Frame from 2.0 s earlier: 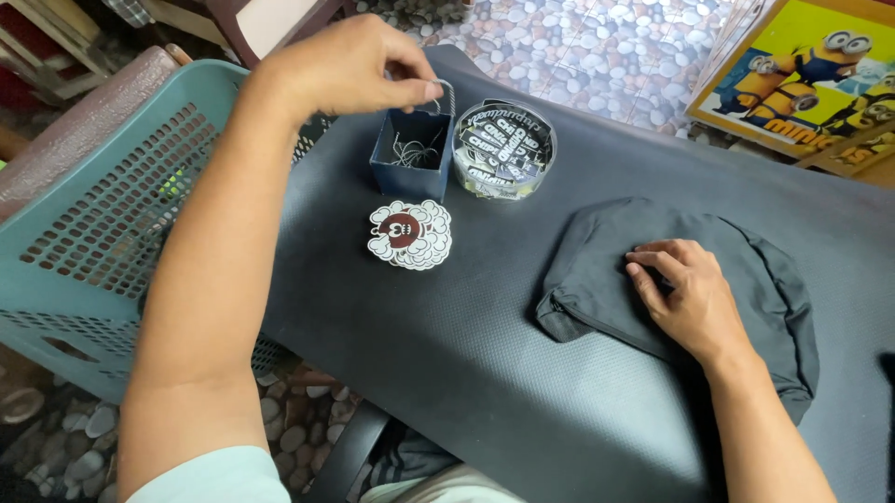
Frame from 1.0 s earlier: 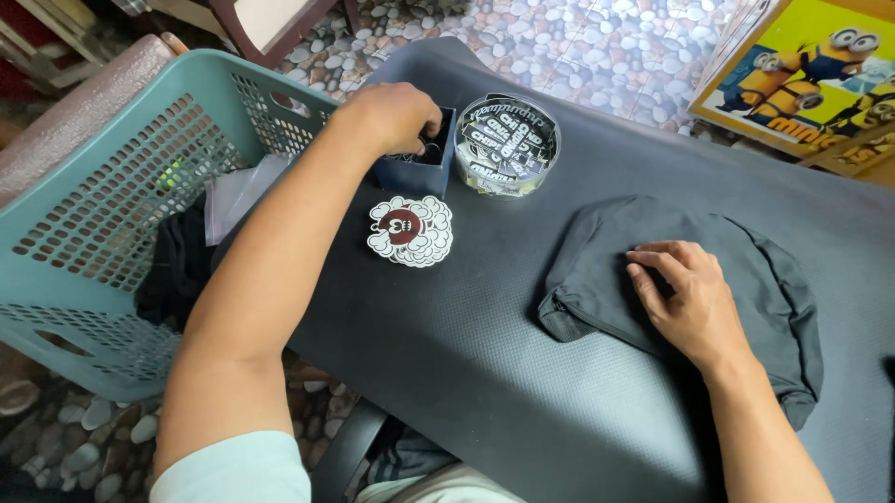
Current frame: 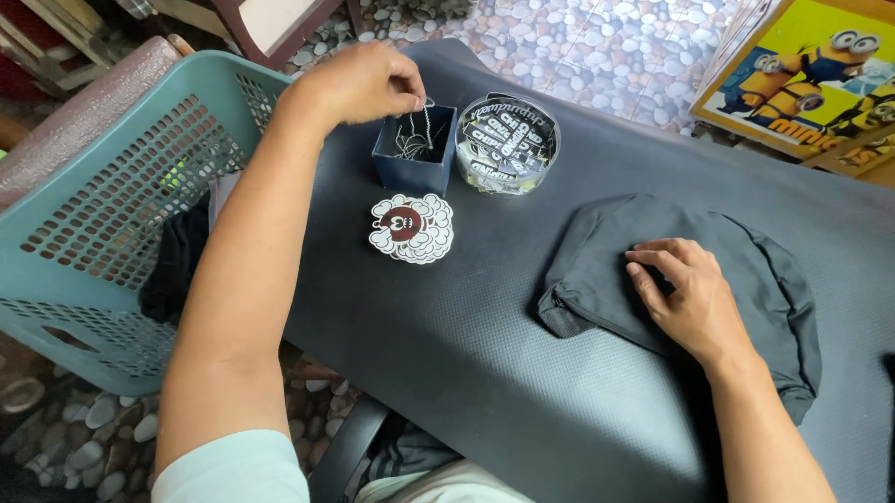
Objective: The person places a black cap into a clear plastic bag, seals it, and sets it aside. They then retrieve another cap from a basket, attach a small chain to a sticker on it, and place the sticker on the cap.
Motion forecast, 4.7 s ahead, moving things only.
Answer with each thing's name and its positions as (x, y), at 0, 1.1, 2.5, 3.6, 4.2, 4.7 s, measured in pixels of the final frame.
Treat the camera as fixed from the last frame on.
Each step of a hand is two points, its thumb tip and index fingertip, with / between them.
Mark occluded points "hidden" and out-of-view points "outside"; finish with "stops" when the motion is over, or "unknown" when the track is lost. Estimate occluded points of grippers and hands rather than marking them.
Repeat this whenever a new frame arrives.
small silver ball chain: (427, 126) (621, 267) (645, 238) (672, 230) (653, 242) (651, 243)
red and white crossbones sticker tag: (401, 225) (401, 225) (402, 219) (638, 210) (640, 222) (639, 222)
left hand: (416, 104)/(418, 104) (610, 275)/(601, 268) (390, 209)/(370, 210) (627, 206)/(616, 213) (631, 217)/(619, 227) (631, 216)/(619, 227)
right hand: (631, 270)/(628, 260) (624, 278)/(654, 229) (659, 253)/(664, 243) (689, 235)/(697, 227) (660, 246)/(664, 241) (654, 248)/(659, 245)

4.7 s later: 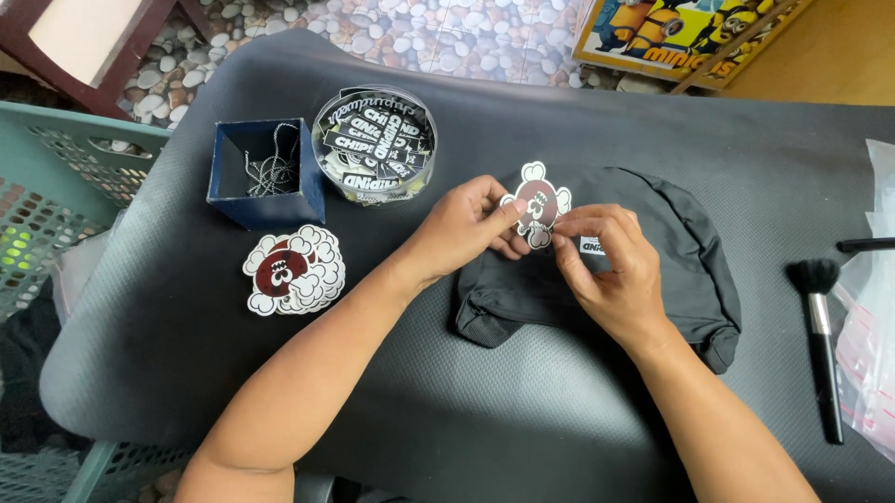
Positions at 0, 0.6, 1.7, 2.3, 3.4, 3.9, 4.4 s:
small silver ball chain: (550, 229) (545, 233) (543, 234) (540, 235) (532, 233) (527, 245) (516, 249)
left hand: (524, 203)/(517, 214) (529, 205)/(521, 218) (527, 206)/(521, 217) (530, 207)/(522, 219) (524, 226)/(529, 224) (532, 243)/(526, 229) (505, 253)/(515, 241)
right hand: (555, 233)/(558, 230) (554, 238)/(555, 238) (553, 233)/(552, 225) (545, 234)/(544, 231) (540, 237)/(534, 227) (523, 249)/(527, 228) (524, 257)/(526, 232)

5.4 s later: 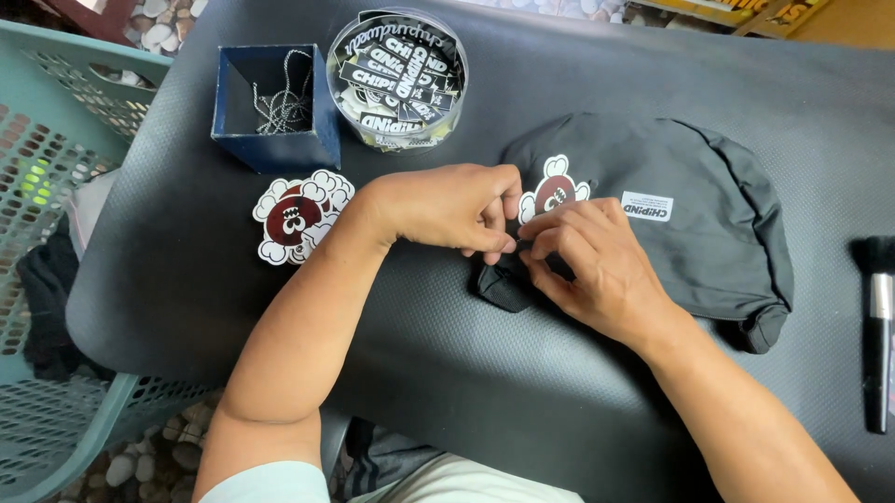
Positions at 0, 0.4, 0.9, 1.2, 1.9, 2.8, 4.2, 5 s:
small silver ball chain: (517, 240) (516, 249) (513, 259) (511, 264) (510, 265) (513, 259) (504, 261) (497, 265)
red and white crossbones sticker tag: (555, 194) (558, 195) (548, 208) (547, 211) (546, 208) stops
left hand: (504, 244)/(510, 221) (510, 249)/(517, 223) (489, 286)/(479, 283) (486, 278)/(486, 270) (496, 280)/(488, 267) (497, 271)/(488, 270) (492, 263)/(487, 262) (498, 271)/(495, 261)
right hand: (524, 257)/(538, 255) (520, 257)/(536, 259) (526, 265)/(530, 257) (525, 267)/(527, 261) (527, 265)/(523, 260) (532, 262)/(527, 252) (525, 263)/(517, 256) (520, 260)/(526, 264)

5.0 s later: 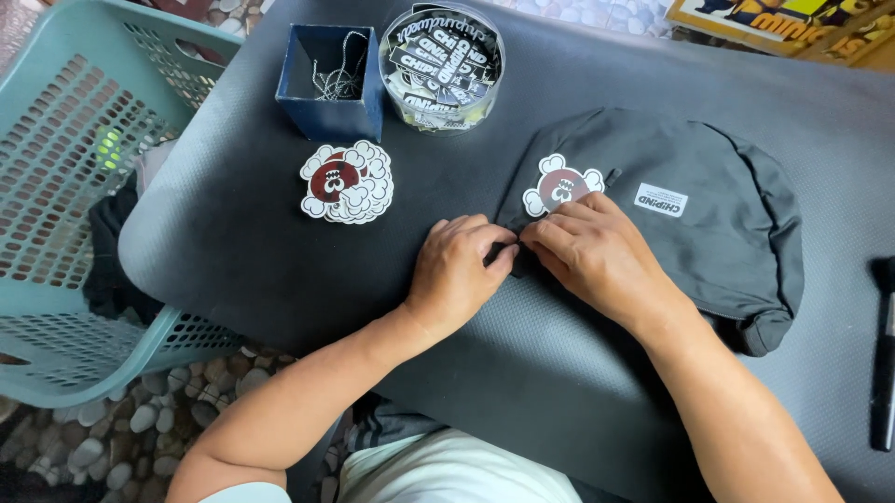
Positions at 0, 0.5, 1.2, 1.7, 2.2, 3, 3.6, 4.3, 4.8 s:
small silver ball chain: (515, 242) (521, 242) (530, 234) (550, 206) (548, 201) (549, 205) (545, 199) (544, 211) (539, 202)
red and white crossbones sticker tag: (562, 189) (562, 192) (551, 198) (549, 219) (544, 219) (546, 216) (545, 213) (555, 223) (552, 221)
left hand: (515, 250)/(514, 241) (509, 249)/(504, 250) (505, 251)/(500, 255) (544, 206)/(536, 199) (542, 211)/(537, 180) (535, 209)/(536, 202) (534, 203)/(534, 199) (541, 222)/(545, 208) (535, 203)/(539, 196)
right hand: (536, 239)/(541, 242) (536, 244)/(538, 234) (579, 224)/(589, 215) (563, 227)/(558, 206) (548, 218)/(548, 191) (551, 212)/(557, 196) (557, 205)/(556, 196) (547, 203)/(548, 198) (548, 208)/(552, 194)

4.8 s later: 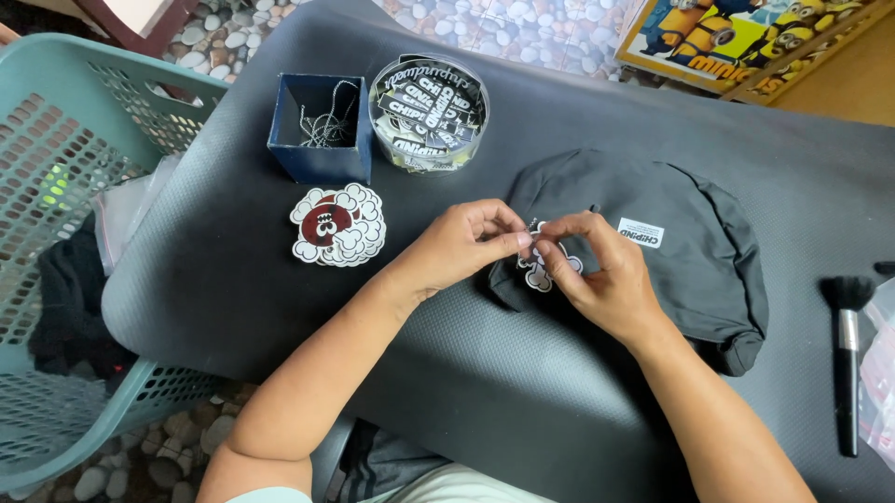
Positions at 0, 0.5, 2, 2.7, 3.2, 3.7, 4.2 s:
left hand: (529, 240)/(532, 233) (519, 252)/(519, 238) (522, 233)/(527, 235) (525, 245)/(528, 245) (528, 252)/(533, 251) (526, 251)/(528, 255) (520, 243)/(522, 248)

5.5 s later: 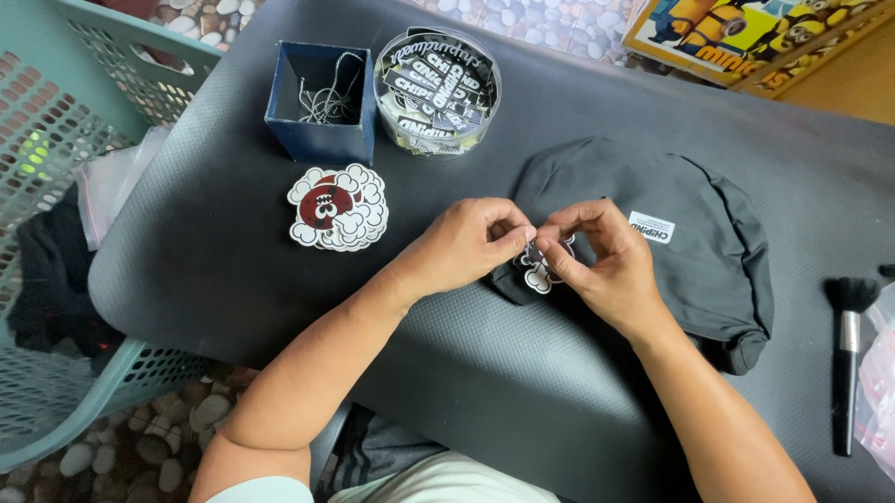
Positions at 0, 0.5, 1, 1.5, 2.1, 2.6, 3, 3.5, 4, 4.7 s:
left hand: (529, 234)/(528, 239) (531, 234)/(529, 240) (524, 243)/(530, 239) (530, 244)/(534, 234) (529, 239)/(531, 236) (524, 234)/(519, 235) (521, 237)/(516, 235) (524, 236)/(520, 230) (527, 244)/(530, 229) (523, 240)/(530, 220)

